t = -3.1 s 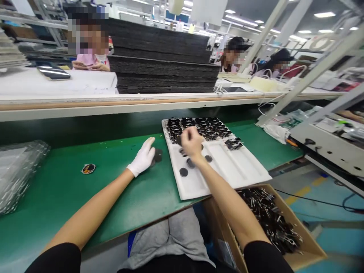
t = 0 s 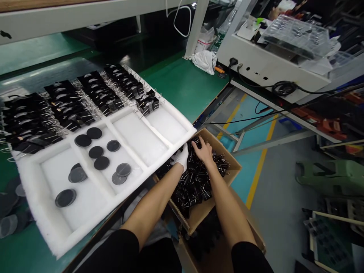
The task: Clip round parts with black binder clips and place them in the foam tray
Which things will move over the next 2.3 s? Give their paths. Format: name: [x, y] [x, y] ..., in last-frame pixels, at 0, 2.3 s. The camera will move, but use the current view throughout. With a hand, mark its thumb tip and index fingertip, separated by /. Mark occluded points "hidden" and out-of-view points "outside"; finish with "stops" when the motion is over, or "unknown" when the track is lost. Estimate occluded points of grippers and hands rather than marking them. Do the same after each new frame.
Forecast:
bunch of black binder clips: [192, 155] [197, 187]
right hand: [192, 144]/[198, 139] [178, 173]/[179, 170]

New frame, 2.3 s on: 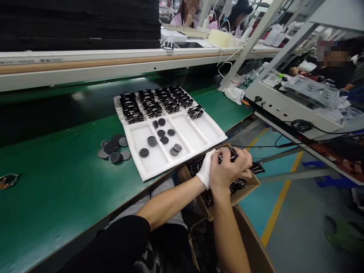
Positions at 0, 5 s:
right hand: [221, 152]/[220, 152] [224, 167]/[226, 168]

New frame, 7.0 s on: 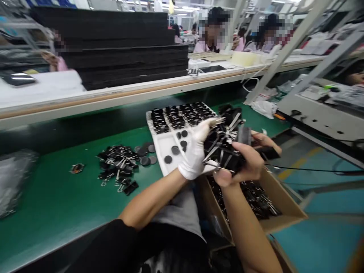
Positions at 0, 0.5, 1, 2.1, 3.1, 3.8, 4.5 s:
bunch of black binder clips: [118, 165] [118, 165] [118, 165] [118, 165] [115, 170] [110, 164] [73, 152]
bunch of black binder clips: [227, 144] [119, 144] [127, 148] [134, 150] [134, 165] [131, 161] [126, 160]
left hand: [209, 121]/[217, 122] [109, 135]/[122, 135] [117, 150]/[125, 145] [127, 152]/[133, 140] [113, 146]/[119, 146] [120, 137]/[115, 143] unknown
right hand: [222, 172]/[230, 145] [117, 161]/[122, 147] [124, 167]/[127, 156] [131, 172]/[128, 155] [136, 181]/[130, 166] [140, 184]/[135, 169] [141, 193]/[134, 190]

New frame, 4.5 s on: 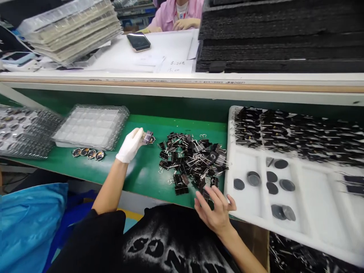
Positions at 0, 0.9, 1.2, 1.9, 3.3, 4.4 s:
round metal part with orange center: hidden [150, 139] [148, 140] [194, 174] [234, 175] [243, 174]
dark round disc: [239, 184] [249, 177] [234, 174] [199, 177] [234, 172] [243, 171]
right hand: [198, 196]/[195, 193] [248, 181]/[250, 173] [234, 180]/[236, 168] [208, 184]/[203, 175] [233, 177]/[233, 172] [237, 176]/[238, 172]

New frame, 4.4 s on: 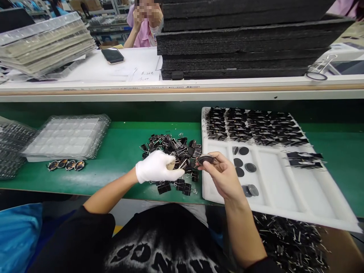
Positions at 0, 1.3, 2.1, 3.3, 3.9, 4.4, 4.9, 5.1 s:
round metal part with orange center: [206, 161] [182, 175] [198, 175] [187, 174] [187, 175] [186, 169] [199, 170] [209, 183]
dark round disc: [206, 159] [184, 173] [198, 173] [188, 172] [187, 174] [187, 168] [199, 169] [209, 181]
black binder clip: [181, 163] [174, 163] [189, 167] [189, 177] [189, 180] [188, 176] [199, 176] [210, 189]
black binder clip: hidden hidden hidden [184, 162] [180, 154] [181, 161] [196, 164] [209, 173]
left hand: [181, 172]/[165, 169] [168, 125]/[174, 124] [156, 128]/[167, 132] [188, 138]/[182, 155] [174, 124]/[182, 149] [176, 122]/[183, 151] [199, 142]/[188, 156] [223, 151]/[207, 167]
right hand: [202, 163]/[203, 160] [179, 174]/[184, 175] [192, 174]/[196, 173] [180, 172]/[181, 167] [181, 175]/[181, 169] [181, 169]/[180, 164] [200, 174]/[202, 157] [222, 190]/[214, 187]

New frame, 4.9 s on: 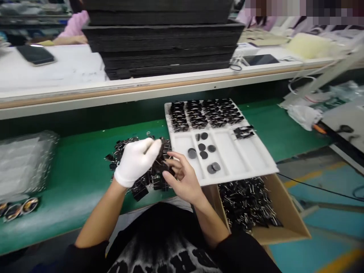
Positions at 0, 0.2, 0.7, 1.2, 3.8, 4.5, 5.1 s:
round metal part with orange center: [166, 168] [175, 177] [259, 145] [257, 142] hidden hidden hidden
dark round disc: [166, 166] [175, 175] [259, 143] [257, 141] hidden hidden hidden
black binder clip: [167, 173] [176, 182] [260, 150] [261, 146] hidden hidden hidden
black binder clip: [162, 162] [173, 168] [256, 140] [254, 139] hidden hidden hidden
group of round metal parts: [14, 210] [14, 210] hidden hidden [65, 200] [88, 164] [70, 175]
round metal part with orange center: hidden hidden hidden hidden hidden [96, 164] [121, 179]
left hand: [159, 141]/[153, 157] [182, 144]/[173, 162] [174, 151]/[176, 160] [174, 158]/[177, 166] [79, 200]/[62, 192] [99, 167]/[96, 162] [124, 183]/[121, 174]
right hand: [167, 170]/[167, 154] [188, 179]/[178, 180] [256, 146]/[260, 140] [264, 144]/[259, 141] unknown

